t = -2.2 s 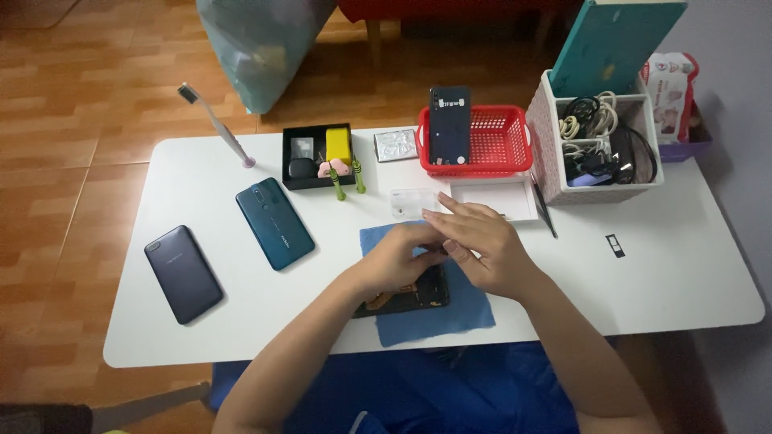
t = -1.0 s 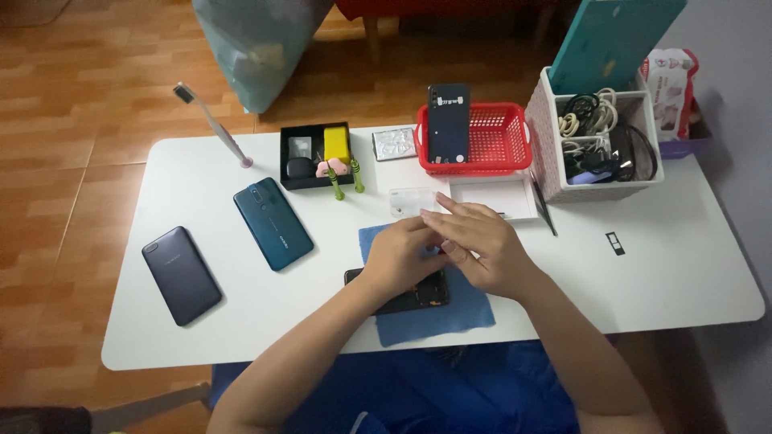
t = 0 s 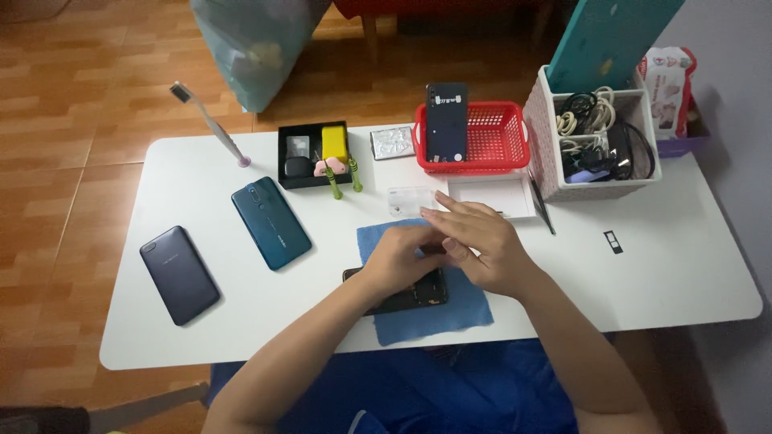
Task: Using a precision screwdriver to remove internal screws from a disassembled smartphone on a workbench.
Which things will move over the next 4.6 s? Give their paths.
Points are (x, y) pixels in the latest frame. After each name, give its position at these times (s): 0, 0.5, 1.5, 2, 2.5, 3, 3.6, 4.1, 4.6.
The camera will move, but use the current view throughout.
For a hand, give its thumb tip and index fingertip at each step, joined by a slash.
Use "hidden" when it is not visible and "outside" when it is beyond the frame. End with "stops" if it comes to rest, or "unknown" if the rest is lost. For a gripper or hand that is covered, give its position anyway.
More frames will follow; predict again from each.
red precision screwdriver: (440, 244) (446, 238) (435, 215) (431, 214) (438, 208) (440, 208) (440, 209) (441, 208) (464, 218)
left hand: (451, 260)/(454, 244) (451, 256)/(449, 237) (368, 200)/(369, 166) (388, 210)/(395, 169) (403, 224)/(401, 212) (388, 229)/(392, 223) (394, 223)/(390, 225) (394, 206)/(390, 206) (438, 309)/(429, 249)
right hand: (442, 242)/(424, 217) (447, 236)/(432, 208) (441, 216)/(440, 213) (437, 216)/(434, 213) (443, 211)/(444, 206) (445, 208)/(447, 206) (445, 210)/(448, 205) (447, 210)/(449, 204) (468, 198)/(473, 180)

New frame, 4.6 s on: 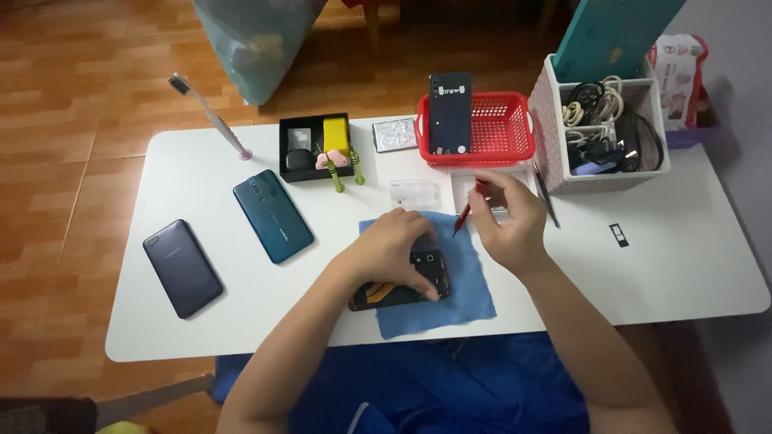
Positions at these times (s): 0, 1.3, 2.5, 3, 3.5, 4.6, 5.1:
red precision screwdriver: (467, 210) (448, 220) (445, 233) stops
disassembled black smartphone with orange flex cables: (399, 281) (394, 252) stops
left hand: (440, 301)/(432, 242) (424, 272)/(437, 225) (451, 253)/(440, 239) (451, 246)/(454, 232) (448, 248)/(455, 240) (448, 254)/(451, 238) (455, 259)/(454, 235)
right hand: (472, 190)/(476, 171) (450, 208)/(448, 192) (446, 228)/(442, 221) stops

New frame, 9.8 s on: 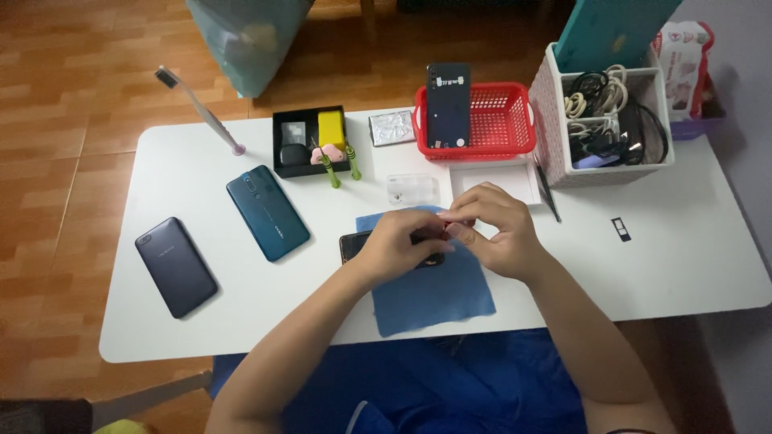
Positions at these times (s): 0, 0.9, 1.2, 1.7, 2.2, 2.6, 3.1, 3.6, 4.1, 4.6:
red precision screwdriver: (444, 227) (446, 227) (447, 227) (447, 217) (440, 209) (435, 209) (432, 208) (431, 210) (432, 212) (445, 208)
left hand: (453, 248)/(449, 234) (447, 242)/(454, 228) (446, 241)/(455, 224) (435, 225)/(443, 210) (397, 210)/(415, 162) (411, 223)/(420, 160) (415, 218)/(413, 165) (393, 215)/(394, 201) (392, 209)/(394, 209) (395, 211)/(399, 202)
right hand: (445, 222)/(441, 217) (447, 223)/(441, 216) (447, 222)/(442, 216) (441, 221)/(443, 206) (446, 213)/(446, 207) (441, 215)/(441, 209) (440, 215)/(439, 210) (440, 218)/(438, 213) (442, 220)/(440, 217) (450, 205)/(454, 197)

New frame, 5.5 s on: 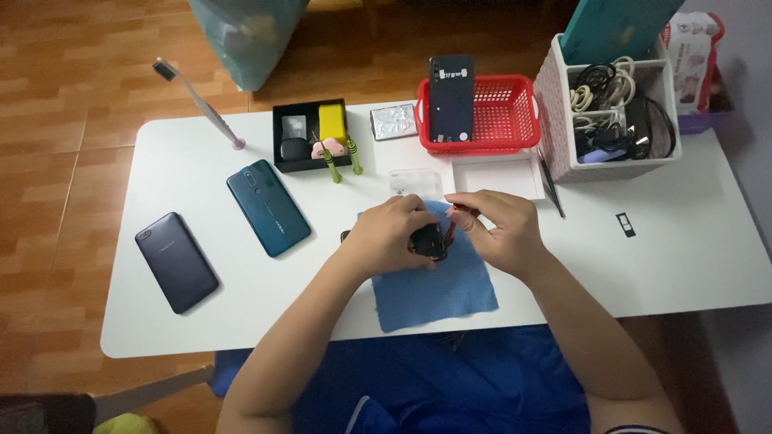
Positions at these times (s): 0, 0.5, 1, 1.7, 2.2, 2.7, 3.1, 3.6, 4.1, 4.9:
left hand: (429, 268)/(434, 223) (431, 269)/(434, 223) (431, 269)/(433, 224) (447, 252)/(455, 246) (456, 254)/(448, 240) (460, 257)/(448, 243) (460, 260)/(444, 243) (461, 260)/(446, 242) (463, 260)/(446, 236) (453, 263)/(452, 255)
right hand: (448, 208)/(445, 197) (447, 212)/(445, 201) (448, 211)/(446, 201) (444, 240)/(437, 230) (446, 244)/(441, 233) (447, 244)/(442, 231) (447, 242)/(444, 228) stops

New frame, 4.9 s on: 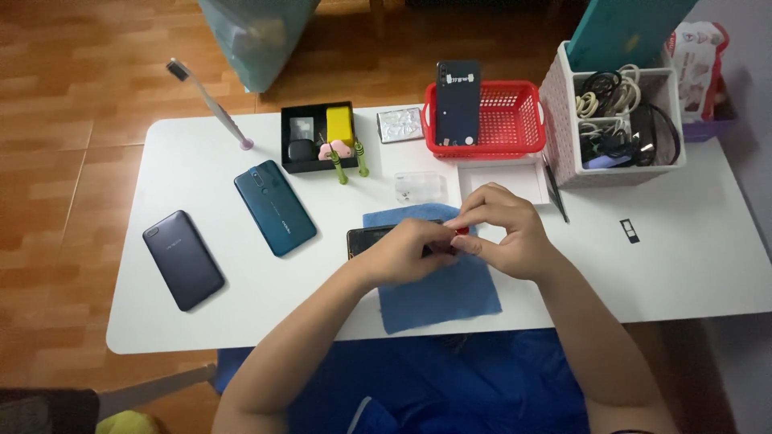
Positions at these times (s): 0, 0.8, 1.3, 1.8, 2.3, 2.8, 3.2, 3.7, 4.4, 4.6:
left hand: (457, 265)/(457, 257) (462, 262)/(456, 243) (459, 260)/(453, 246) (460, 262)/(452, 246) (465, 259)/(458, 245) (464, 262)/(454, 245) (461, 260)/(453, 248) (456, 263)/(455, 252) (467, 264)/(458, 242) (466, 257)/(461, 241)

